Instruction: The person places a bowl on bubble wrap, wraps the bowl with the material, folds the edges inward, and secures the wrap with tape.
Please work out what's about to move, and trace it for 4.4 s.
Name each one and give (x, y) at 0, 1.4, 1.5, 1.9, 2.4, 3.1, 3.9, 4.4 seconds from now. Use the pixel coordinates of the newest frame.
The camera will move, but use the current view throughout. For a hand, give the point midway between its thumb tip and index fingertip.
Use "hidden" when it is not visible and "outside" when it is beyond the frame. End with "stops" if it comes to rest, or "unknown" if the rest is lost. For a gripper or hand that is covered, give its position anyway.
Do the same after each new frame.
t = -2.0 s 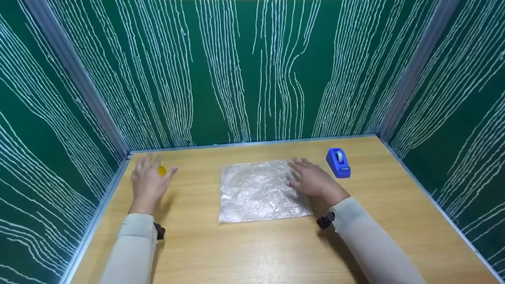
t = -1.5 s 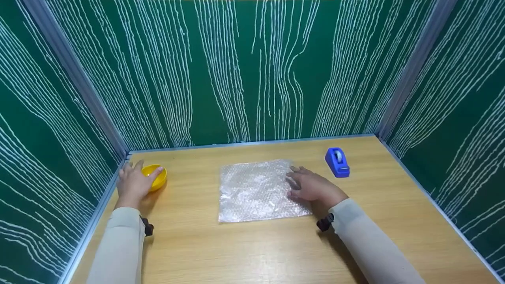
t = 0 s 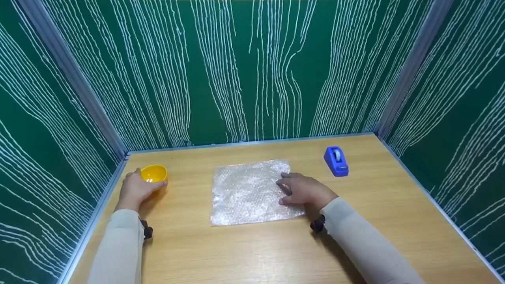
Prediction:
yellow plastic bowl: (154, 175) (246, 177) (248, 179) (252, 183) stops
left hand: (161, 174) (257, 176) (259, 176) (264, 183) stops
right hand: (287, 191) (284, 192) (284, 192) (284, 192) (284, 192) (292, 197) (302, 213) (301, 204)

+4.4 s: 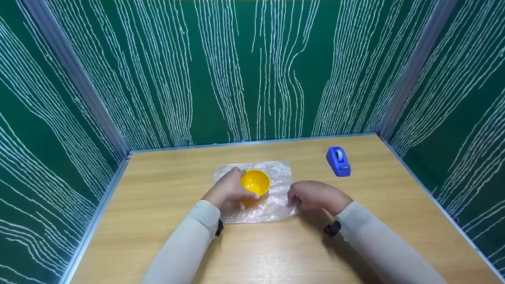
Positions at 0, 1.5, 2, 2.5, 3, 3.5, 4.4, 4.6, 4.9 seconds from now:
left hand: (263, 185) (262, 185) (262, 184) (259, 171) (264, 171) (260, 174) stops
right hand: (304, 204) (281, 174) (270, 170) (267, 171) (267, 172) (277, 165) (293, 161) stops

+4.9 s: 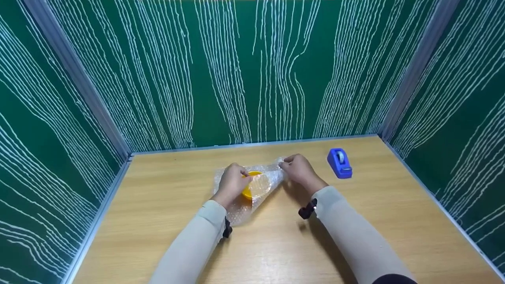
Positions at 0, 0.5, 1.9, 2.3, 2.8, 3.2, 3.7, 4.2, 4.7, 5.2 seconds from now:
clear bubble wrap sheet: (251, 193) (250, 194) (245, 198) (246, 198) (239, 196) stops
left hand: (260, 176) (261, 178) (259, 176) (261, 177) (243, 168) (227, 170) (226, 172) (229, 167) (231, 166) (251, 165)
right hand: (293, 161) (283, 162) (267, 186) (266, 190) (267, 196) stops

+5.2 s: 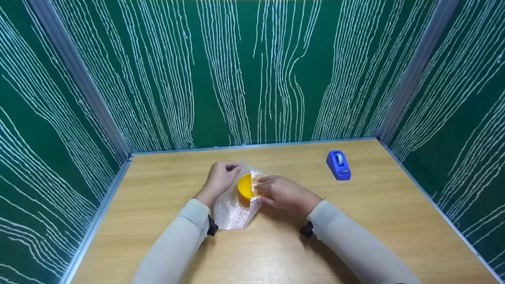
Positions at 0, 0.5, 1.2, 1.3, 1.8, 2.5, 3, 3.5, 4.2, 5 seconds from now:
clear bubble wrap sheet: (238, 198) (244, 200) (246, 201) (246, 201) (244, 199) (244, 199) (245, 199) (249, 196) (251, 194) (253, 191)
left hand: (251, 166) (267, 182) (267, 186) (267, 187) (256, 190) (240, 210) (242, 211) (252, 199) (260, 183) (261, 182)

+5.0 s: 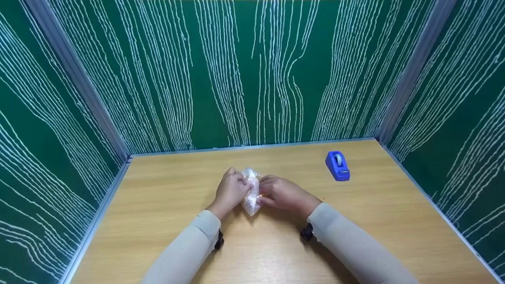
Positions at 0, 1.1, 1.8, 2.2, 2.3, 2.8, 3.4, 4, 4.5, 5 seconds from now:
left hand: (259, 183) (264, 198) (262, 194) stops
right hand: (266, 196) (266, 195) (270, 186) (277, 176) (283, 173) (337, 151) (355, 165) stops

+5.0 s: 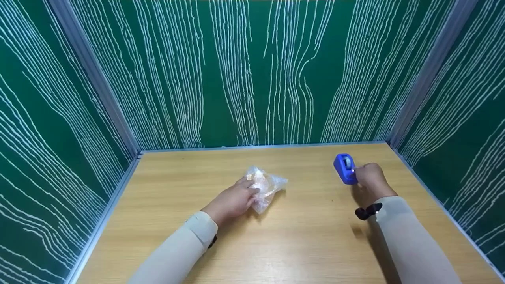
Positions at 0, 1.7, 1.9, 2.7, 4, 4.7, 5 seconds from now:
strip of clear tape: hidden hidden hidden hidden (358, 183) (297, 177) (270, 178)

